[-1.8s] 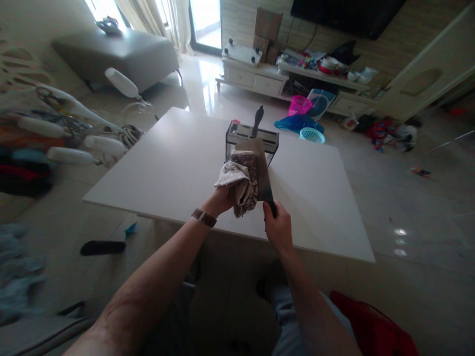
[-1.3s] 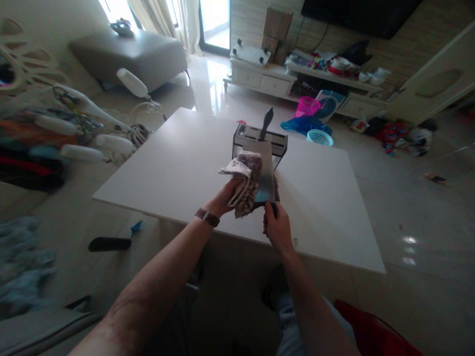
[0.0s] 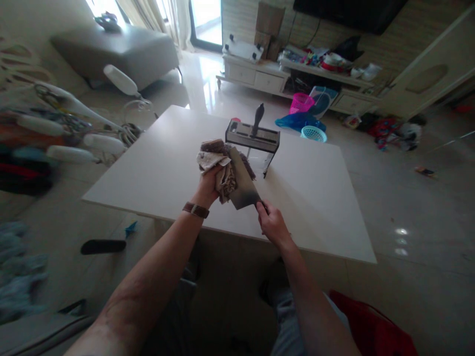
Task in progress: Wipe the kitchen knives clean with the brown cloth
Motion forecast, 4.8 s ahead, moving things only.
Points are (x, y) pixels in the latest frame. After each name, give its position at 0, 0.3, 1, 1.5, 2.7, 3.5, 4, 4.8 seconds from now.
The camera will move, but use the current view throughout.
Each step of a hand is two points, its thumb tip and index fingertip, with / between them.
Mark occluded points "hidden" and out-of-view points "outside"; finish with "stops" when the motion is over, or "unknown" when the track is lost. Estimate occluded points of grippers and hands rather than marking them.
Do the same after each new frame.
brown and white cloth: (220, 166) (224, 168) (223, 170) (218, 172) (224, 172) (221, 174) (222, 172) (227, 173)
left hand: (227, 162)/(225, 158) (233, 165)/(229, 158) (234, 166)/(229, 161) (229, 168)/(226, 164) (235, 166)/(230, 162) (231, 169)/(225, 163) (233, 167)/(228, 161) (238, 168)/(232, 163)
right hand: (256, 202)/(255, 211) (258, 202)/(256, 211) (256, 203)/(256, 213) (251, 204)/(251, 213) (248, 209)/(253, 212) (248, 215)/(252, 214) (251, 211)/(252, 210) (255, 213)/(257, 213)

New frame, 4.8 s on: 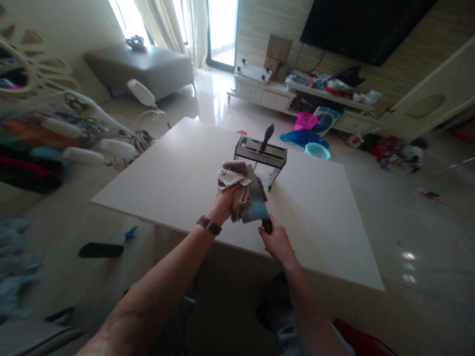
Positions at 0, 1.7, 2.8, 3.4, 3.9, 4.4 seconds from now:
brown and white cloth: (235, 186) (222, 178) (231, 184) (224, 179) (233, 184) (247, 195)
steel cleaver with black handle: (255, 199) (245, 199) (250, 197) (245, 203) (253, 195) (264, 192)
left hand: (247, 182)/(241, 177) (231, 173)/(230, 170) (240, 180)/(237, 174) (233, 175)/(229, 170) (242, 181)/(239, 175) (256, 195)/(252, 187)
right hand: (260, 228)/(262, 228) (255, 227)/(254, 224) (255, 225)/(255, 224) (256, 229)/(253, 224) (256, 224)/(257, 221) (260, 221)/(259, 217)

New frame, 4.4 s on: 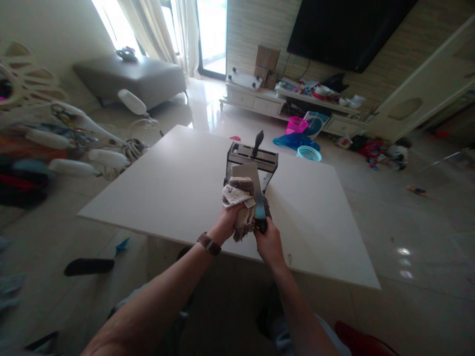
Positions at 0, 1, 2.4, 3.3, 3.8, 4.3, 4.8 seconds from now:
brown and white cloth: (240, 201) (222, 191) (242, 205) (245, 208) (242, 203) (233, 197) (232, 198)
steel cleaver with black handle: (258, 197) (242, 204) (268, 188) (264, 193) (264, 192) (256, 196) (254, 198)
left hand: (250, 201)/(245, 193) (232, 186)/(229, 181) (251, 206)/(245, 196) (257, 209)/(253, 200) (252, 211)/(249, 196) (244, 195)/(243, 191) (245, 197)/(240, 188)
right hand: (254, 226)/(254, 222) (250, 232)/(249, 230) (264, 220)/(267, 221) (260, 224)/(261, 222) (260, 224)/(262, 222) (259, 228)/(261, 228) (255, 228)/(256, 226)

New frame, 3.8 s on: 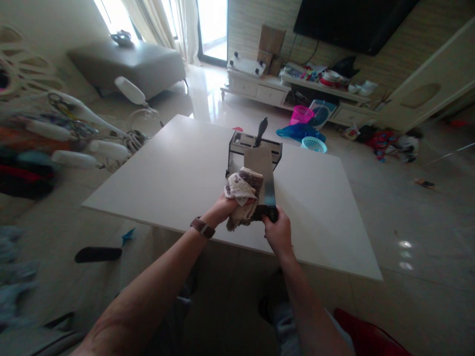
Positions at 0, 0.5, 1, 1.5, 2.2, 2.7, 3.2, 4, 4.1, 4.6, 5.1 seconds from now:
brown and white cloth: (243, 194) (235, 187) (233, 188) (232, 192) (236, 186) (236, 186) (234, 189) (232, 189) (233, 191) (236, 188) (237, 190)
steel cleaver with black handle: (266, 183) (258, 186) (256, 189) (255, 192) (257, 187) (257, 187) (256, 190) (253, 187) (254, 189) stops
left hand: (254, 201)/(250, 187) (246, 186)/(244, 182) (247, 187)/(242, 178) (246, 192)/(238, 180) (250, 184)/(243, 176) (250, 183)/(243, 176) (248, 187)/(240, 178) (248, 186)/(239, 180) (247, 187)/(240, 181) stops
right hand: (262, 214)/(264, 213) (261, 218)/(263, 218) (257, 219)/(258, 217) (255, 225)/(256, 221) (253, 218)/(256, 217) (253, 218)/(256, 217) (252, 223)/(255, 221) (251, 222)/(252, 216) (251, 222)/(252, 216) (252, 219)/(254, 215) (251, 225)/(254, 216)

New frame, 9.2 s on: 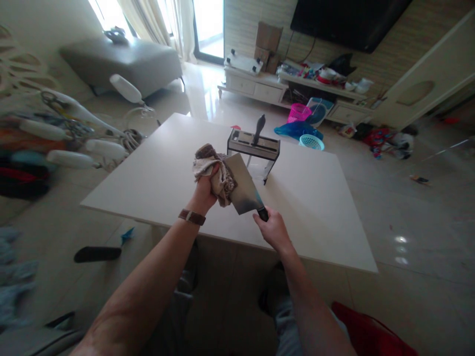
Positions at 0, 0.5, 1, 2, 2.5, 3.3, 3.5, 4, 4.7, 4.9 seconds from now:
brown and white cloth: (214, 172) (216, 176) (208, 172) (229, 181) (242, 190) (242, 191) (239, 192) (235, 187) (241, 191) (235, 187)
steel cleaver with black handle: (243, 188) (243, 192) (240, 192) (253, 181) (262, 182) (264, 181) (262, 181) (265, 178) (262, 182) (256, 183)
left hand: (221, 164)/(220, 164) (226, 169)/(221, 165) (218, 163)/(216, 163) (240, 177)/(233, 170) (255, 190)/(250, 182) (255, 201)/(252, 188) (245, 207)/(245, 187) (245, 188)/(243, 183) (256, 193)/(250, 185) (249, 187)/(244, 180)
right hand: (253, 214)/(257, 220) (253, 218)/(257, 223) (252, 218)/(254, 222) (254, 212)/(256, 213) (258, 210)/(258, 210) (259, 212)/(259, 210) (261, 212)/(262, 210) (264, 209)/(267, 211) (258, 213)/(259, 212) (260, 216)/(260, 214)

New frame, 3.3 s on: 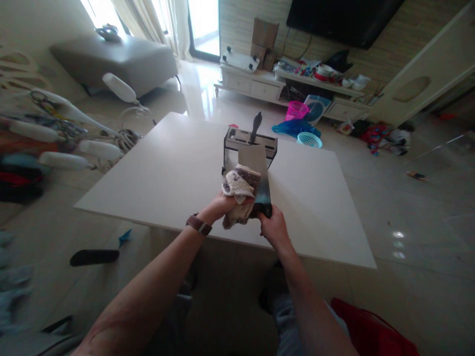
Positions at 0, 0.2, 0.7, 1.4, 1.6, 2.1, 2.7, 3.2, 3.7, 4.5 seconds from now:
brown and white cloth: (240, 191) (237, 192) (233, 187) (239, 191) (233, 187) (214, 176) (202, 177) (208, 172) (210, 175) (217, 178)
steel cleaver with black handle: (262, 180) (260, 180) (263, 177) (260, 181) (254, 183) (243, 191) (236, 198) (239, 193) (240, 195) (243, 190)
left hand: (253, 200)/(250, 187) (243, 207)/(243, 187) (243, 187)/(241, 183) (254, 193)/(248, 185) (247, 187)/(242, 179) (228, 171)/(223, 168) (215, 171)/(210, 168) (219, 166)/(216, 164) (222, 168)/(219, 165) (230, 172)/(225, 168)
right hand: (258, 212)/(257, 210) (260, 211)/(261, 210) (263, 208)/(265, 211) (257, 212)/(257, 212) (259, 215)/(258, 214) (257, 222)/(259, 223) (254, 227)/(255, 228) (253, 220)/(256, 222) (252, 219)/(255, 222) (249, 215)/(252, 219)

